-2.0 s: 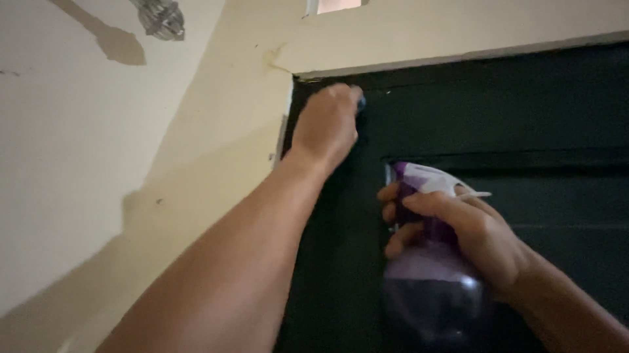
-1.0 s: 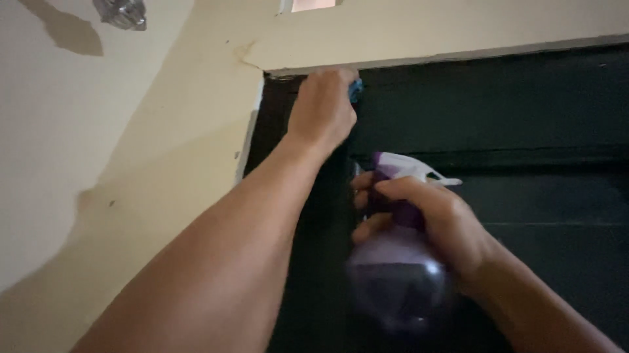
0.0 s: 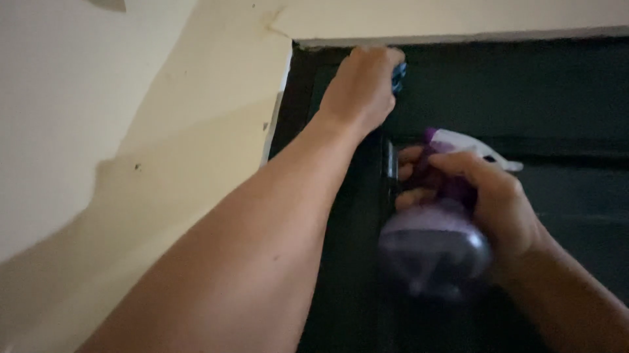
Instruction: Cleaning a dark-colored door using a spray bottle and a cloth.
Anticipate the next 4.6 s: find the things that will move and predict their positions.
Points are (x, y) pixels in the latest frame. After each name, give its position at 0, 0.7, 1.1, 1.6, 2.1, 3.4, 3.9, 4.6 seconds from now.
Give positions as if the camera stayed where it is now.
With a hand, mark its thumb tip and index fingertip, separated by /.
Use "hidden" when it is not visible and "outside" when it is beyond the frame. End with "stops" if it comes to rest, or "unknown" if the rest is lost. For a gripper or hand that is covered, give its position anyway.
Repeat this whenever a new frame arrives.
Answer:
purple spray bottle: (440, 221) (442, 219) (447, 219) (448, 217) (445, 212) (450, 234) (440, 219) (398, 289)
blue cloth: (397, 76) (333, 168) (301, 123) (278, 218) (307, 97) (339, 178) (352, 52) (330, 208)
left hand: (386, 81)/(402, 55) (332, 209)/(339, 184) (307, 163)/(320, 132) (279, 252)/(273, 209) (295, 99)/(295, 80) (329, 216)/(334, 174) (337, 46)/(330, 18) (301, 264)/(320, 216)
right hand: (435, 150)/(409, 152) (443, 155)/(416, 160) (442, 152)/(415, 158) (435, 149)/(411, 155) (435, 154)/(411, 149) (449, 157)/(413, 162) (442, 149)/(411, 152) (364, 201)/(361, 237)

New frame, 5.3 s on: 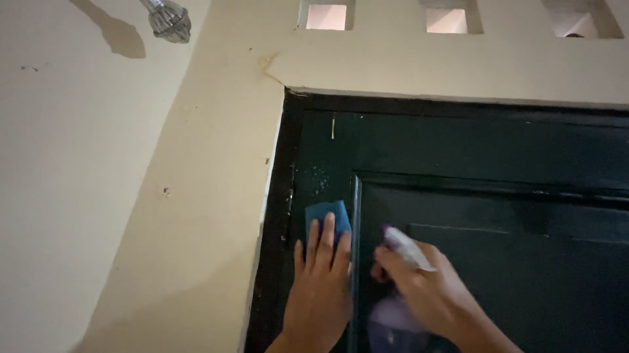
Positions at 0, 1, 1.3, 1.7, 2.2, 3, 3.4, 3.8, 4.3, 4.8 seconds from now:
purple spray bottle: (398, 304) (430, 296) (430, 294) (429, 300) (429, 298) (433, 300) (427, 299) (430, 304) (422, 307) (409, 305)
blue cloth: (327, 218) (315, 209) (339, 127) (345, 238) (350, 154) (301, 226) (292, 160) (301, 253) (367, 176) (358, 196)
left hand: (345, 281)/(340, 234) (304, 238)/(315, 205) (326, 140)/(332, 119) (322, 262)/(349, 253) (339, 180)/(353, 163) (296, 261)/(305, 233) (284, 183)/(287, 163) (292, 301)/(301, 263) (374, 211)/(380, 188) (346, 239)/(359, 211)
right hand: (380, 249)/(378, 273) (438, 248)/(416, 262) (438, 240)/(416, 249) (433, 241)/(410, 250) (428, 233)/(410, 252) (437, 240)/(415, 256) (433, 243)/(409, 253) (433, 243)/(409, 261) (432, 248)/(405, 267) (422, 248)/(399, 264)

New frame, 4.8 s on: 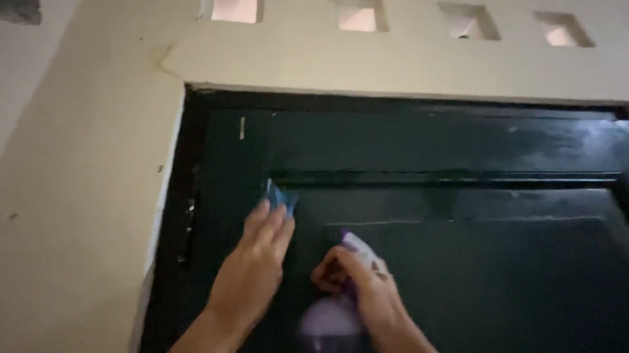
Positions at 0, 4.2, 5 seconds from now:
purple spray bottle: (336, 306) (484, 271) (259, 297)
blue cloth: (280, 199) (229, 254) (233, 242)
left hand: (270, 246)/(283, 214) (212, 256)/(206, 237) (225, 275)/(236, 256)
right hand: (345, 246)/(326, 264) (473, 219)/(470, 231) (264, 239)/(254, 247)

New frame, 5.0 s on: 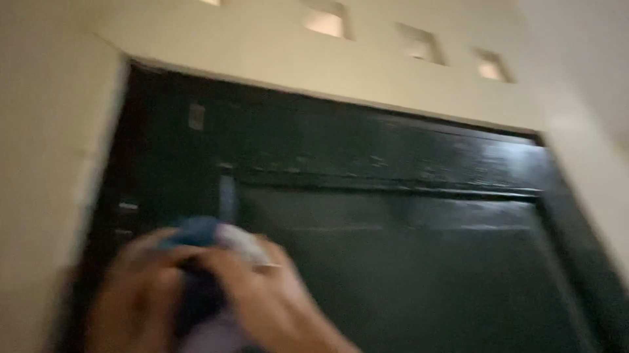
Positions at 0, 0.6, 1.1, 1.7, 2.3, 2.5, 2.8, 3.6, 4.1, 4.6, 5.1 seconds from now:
purple spray bottle: (221, 314) (290, 291) (305, 312) (227, 307) (210, 327) (196, 331) (176, 271) (382, 249) (407, 251) (393, 249) (381, 242)
blue cloth: (192, 250) (248, 228) (256, 240) (250, 232) (299, 171) (262, 116) (167, 124) (403, 135) (510, 153) (451, 137) (512, 129)
left hand: (180, 290)/(193, 267) (286, 274)/(249, 219) (317, 289)/(256, 227) (244, 286)/(247, 246) (210, 258)/(242, 235) (185, 266)/(216, 250) (162, 227)/(190, 220) (381, 203)/(393, 207) (412, 212)/(418, 220) (401, 210)/(404, 212) (392, 209)/(390, 214)
right hand: (231, 246)/(216, 255) (290, 212)/(293, 227) (300, 229)/(308, 239) (300, 186)/(244, 232) (302, 163)/(294, 162) (267, 124)/(286, 103) (157, 160)/(158, 115) (413, 141)/(402, 125) (518, 156)/(511, 141) (459, 143)/(453, 135) (510, 131)/(503, 123)

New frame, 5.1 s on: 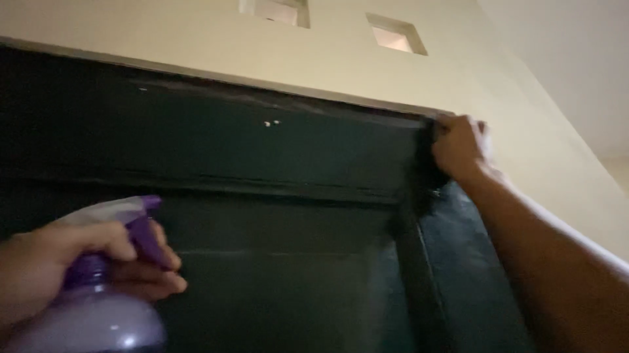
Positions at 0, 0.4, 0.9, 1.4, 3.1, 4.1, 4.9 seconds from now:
purple spray bottle: (98, 299) (130, 306) (108, 296) (125, 281) (79, 303) outside outside
blue cloth: (435, 137) (406, 122) (189, 100) (414, 135) (382, 152) (123, 109) (320, 130)
left hand: (143, 242)/(169, 250) (152, 261)/(182, 269) (125, 249)/(159, 271) (138, 268)/(160, 275) (68, 242)/(104, 253) outside outside/(22, 260)
right hand: (432, 139)/(425, 131) (399, 113)/(408, 115) (202, 107)/(190, 93) (429, 148)/(417, 129) (404, 190)/(387, 167) (122, 149)/(122, 135) (344, 163)/(327, 133)

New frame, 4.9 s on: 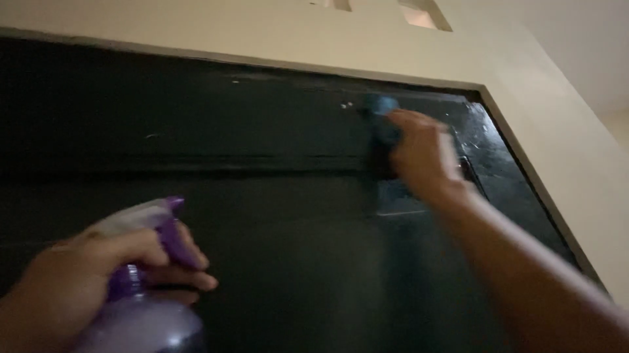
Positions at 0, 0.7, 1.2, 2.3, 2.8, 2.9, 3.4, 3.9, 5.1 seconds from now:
purple spray bottle: (136, 299) (74, 338) (128, 311) (182, 304) (140, 295) (148, 294) (191, 293) outside outside
blue cloth: (381, 113) (354, 115) outside (462, 113) (233, 99) (307, 91) (486, 114) (349, 134) (12, 76)
left hand: (162, 245)/(185, 250) (96, 287)/(133, 285) (116, 309)/(123, 298) (199, 265)/(218, 268) (164, 265)/(175, 253) unknown
right hand: (406, 141)/(388, 115) (356, 130)/(361, 119) outside (466, 135)/(461, 119) (260, 118)/(246, 113) (332, 112)/(320, 104) (486, 135)/(482, 126) (350, 163)/(360, 150) (27, 122)/(17, 99)

